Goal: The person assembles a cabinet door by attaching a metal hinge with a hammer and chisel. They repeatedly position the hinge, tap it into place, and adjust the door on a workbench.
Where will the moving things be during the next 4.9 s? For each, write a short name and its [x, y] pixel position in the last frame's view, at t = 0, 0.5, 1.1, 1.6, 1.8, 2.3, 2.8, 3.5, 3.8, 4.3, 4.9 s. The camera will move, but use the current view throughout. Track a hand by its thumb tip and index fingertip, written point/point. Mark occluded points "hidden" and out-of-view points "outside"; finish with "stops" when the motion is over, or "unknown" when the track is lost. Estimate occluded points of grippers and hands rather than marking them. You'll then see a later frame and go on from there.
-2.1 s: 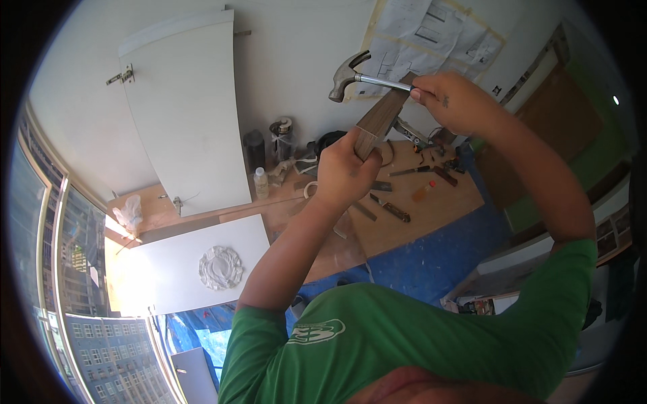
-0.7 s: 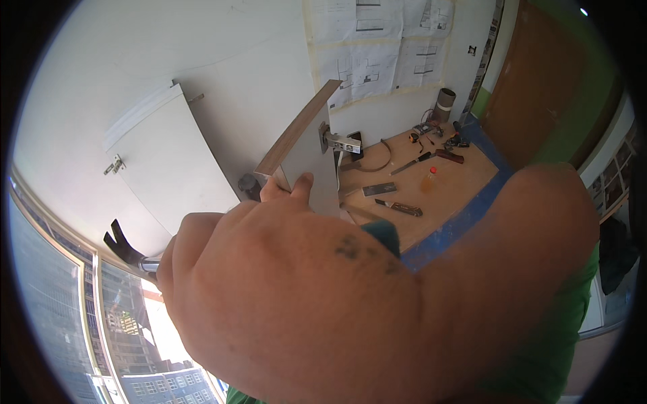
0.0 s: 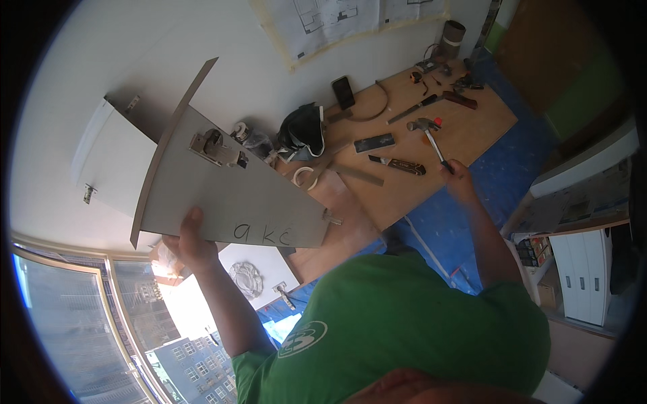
cabinet door with wood-grain front and white back marked 9KC: [231, 192] [241, 214] [244, 208] [241, 198] [238, 185] [286, 146] [327, 121] [264, 188] [272, 182] [280, 186] [285, 197]
claw hammer: [435, 144] [448, 162] [445, 167] [443, 165] [447, 169] stops
left hand: [187, 210]/[182, 196] [175, 239]/[166, 222] [181, 239]/[167, 217] [209, 222]/[198, 209] [194, 222]/[191, 201] [201, 273]/[192, 234] [326, 220]/[349, 195] [260, 318]/[273, 313] [187, 330]/[174, 315] [225, 180]/[193, 161] [199, 213]/[174, 156]
right hand: [439, 164]/[442, 171] [453, 177]/[456, 178] [453, 184]/[454, 181] [434, 180]/[434, 175] [420, 195]/[421, 194] [396, 106]/[362, 116] [372, 63]/[349, 65] [292, 186]/[286, 182] [303, 189]/[297, 185] [316, 199]/[301, 188] [420, 207]/[423, 206]

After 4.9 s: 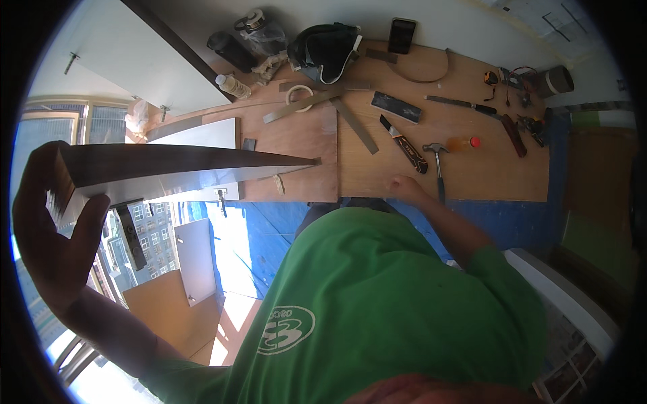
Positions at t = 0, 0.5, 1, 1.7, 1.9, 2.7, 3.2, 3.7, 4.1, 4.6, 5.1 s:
cabinet door with wood-grain front and white back marked 9KC: [182, 172] [204, 174] [148, 180] [143, 185] [120, 206] [170, 151] [168, 172] [173, 166] [179, 161] [181, 163] [176, 162]
utility knife with patterned handle: [405, 145] [405, 145] [401, 139] [407, 169] [393, 182] [332, 199] [324, 194] [321, 190] [320, 190] [321, 194] [322, 199]
left hand: [87, 194]/[57, 145] [82, 216]/[63, 176] [114, 219]/[81, 175] [89, 194]/[66, 165] [88, 196]/[71, 159] [89, 183]/[97, 147] [72, 226]/[78, 197] [71, 216]/[80, 186] [70, 212]/[81, 187] [76, 222]/[88, 197] [69, 223]/[82, 199]
right hand: [386, 188]/[390, 188] [404, 165]/[413, 153] [408, 155]/[415, 145] [402, 182]/[403, 184] [389, 195]/[390, 193] [331, 207]/[338, 204] [323, 200]/[327, 198] [321, 194]/[324, 193] [321, 194]/[325, 190] [324, 201]/[327, 198] [324, 207]/[328, 203]

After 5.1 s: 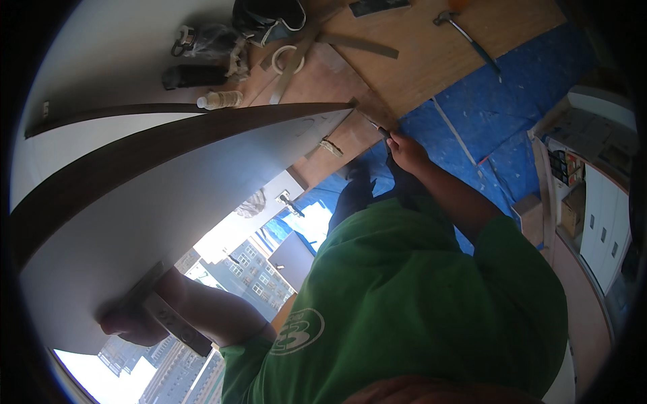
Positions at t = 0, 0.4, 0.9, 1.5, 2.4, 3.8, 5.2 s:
cabinet door with wood-grain front and white back marked 9KC: [177, 190] [179, 197] [191, 196] [196, 193] [190, 197] [172, 210] [191, 203]
left hand: [102, 336]/[93, 303] [108, 343]/[97, 306] [100, 348]/[97, 307] [108, 350]/[112, 318] [113, 350]/[106, 318] [111, 328]/[102, 296] [123, 352]/[108, 317]
right hand: [390, 141]/[390, 135] [384, 137]/[382, 128] [379, 131]/[378, 126] [382, 135]/[382, 129] [381, 132]/[380, 125] [387, 144]/[390, 139] [380, 133]/[381, 130]

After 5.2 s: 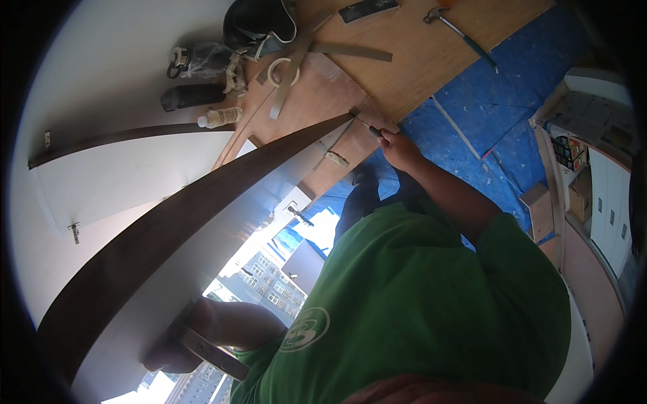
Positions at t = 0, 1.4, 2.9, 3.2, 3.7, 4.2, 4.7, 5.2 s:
cabinet door with wood-grain front and white back marked 9KC: [202, 230] hidden [188, 244] [180, 233] [176, 245] [211, 301] [235, 324] [198, 321]
utility knife with patterned handle: [374, 131] [380, 136] [392, 124] [403, 82] [440, 103] stops
right hand: [381, 139]/[382, 136] [385, 143]/[386, 139] [395, 128]/[398, 125] [403, 94]/[410, 86] [388, 106]/[391, 100] [382, 83]/[375, 90] [380, 77]/[372, 84] [360, 89]/[360, 99]

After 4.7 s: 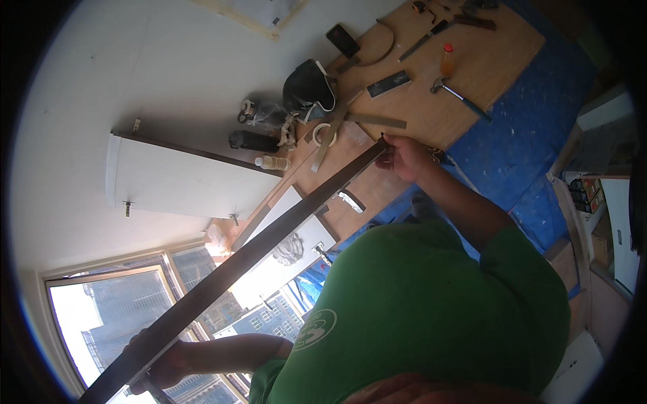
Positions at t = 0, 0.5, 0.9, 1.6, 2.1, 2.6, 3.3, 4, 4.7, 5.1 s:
cabinet door with wood-grain front and white back marked 9KC: [251, 258] [225, 253] [216, 246] [250, 238] [251, 233] [229, 241] [251, 187] [213, 184] [189, 196] [218, 140]
left hand: [129, 380]/[126, 364] [127, 370]/[109, 334] [126, 355]/[107, 316] [112, 356]/[100, 327] [117, 347]/[103, 314] [115, 328]/[108, 292] [162, 251]/[163, 219] [209, 207]/[208, 199] [190, 205]/[154, 187] [215, 170]/[152, 170]
right hand: [385, 136]/[381, 141] [373, 146]/[374, 154] [372, 152]/[375, 159] [412, 131]/[406, 135] [413, 129]/[418, 129] [441, 167]/[441, 170] [464, 201]/[463, 204] [436, 172]/[435, 171] [350, 169]/[345, 159] [297, 198]/[274, 155]

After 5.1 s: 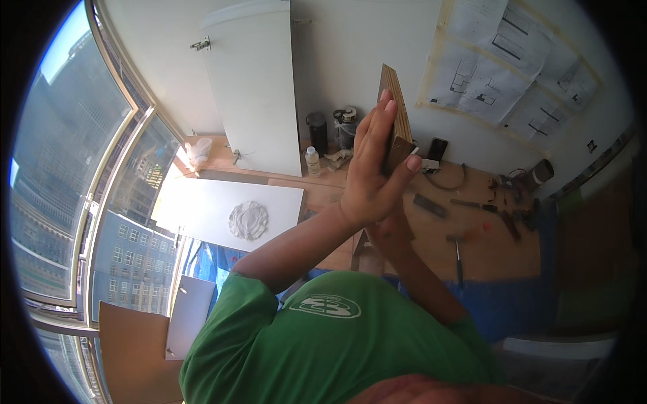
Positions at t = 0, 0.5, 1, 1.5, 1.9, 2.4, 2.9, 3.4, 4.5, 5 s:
cabinet door with wood-grain front and white back marked 9KC: [398, 136] [388, 147] [385, 157] [380, 162] [403, 176] [400, 176] [403, 172] [398, 185] [384, 181] [358, 167]
left hand: [409, 158]/[390, 100] [381, 160]/[395, 109] [369, 140]/[374, 101] [361, 133]/[413, 86] [415, 152]/[441, 141] [415, 114]/[426, 107] [394, 94]/[400, 85] [439, 125]/[447, 127] [360, 150]/[381, 107] [329, 140]/[339, 103]
right hand: [358, 214]/[381, 176] [359, 213]/[379, 182] [359, 214]/[379, 183] [361, 215]/[380, 185] [375, 215]/[392, 186] [383, 218]/[387, 199] [402, 222]/[398, 200] [400, 224]/[394, 203] [386, 221]/[384, 199] [400, 265]/[394, 259]

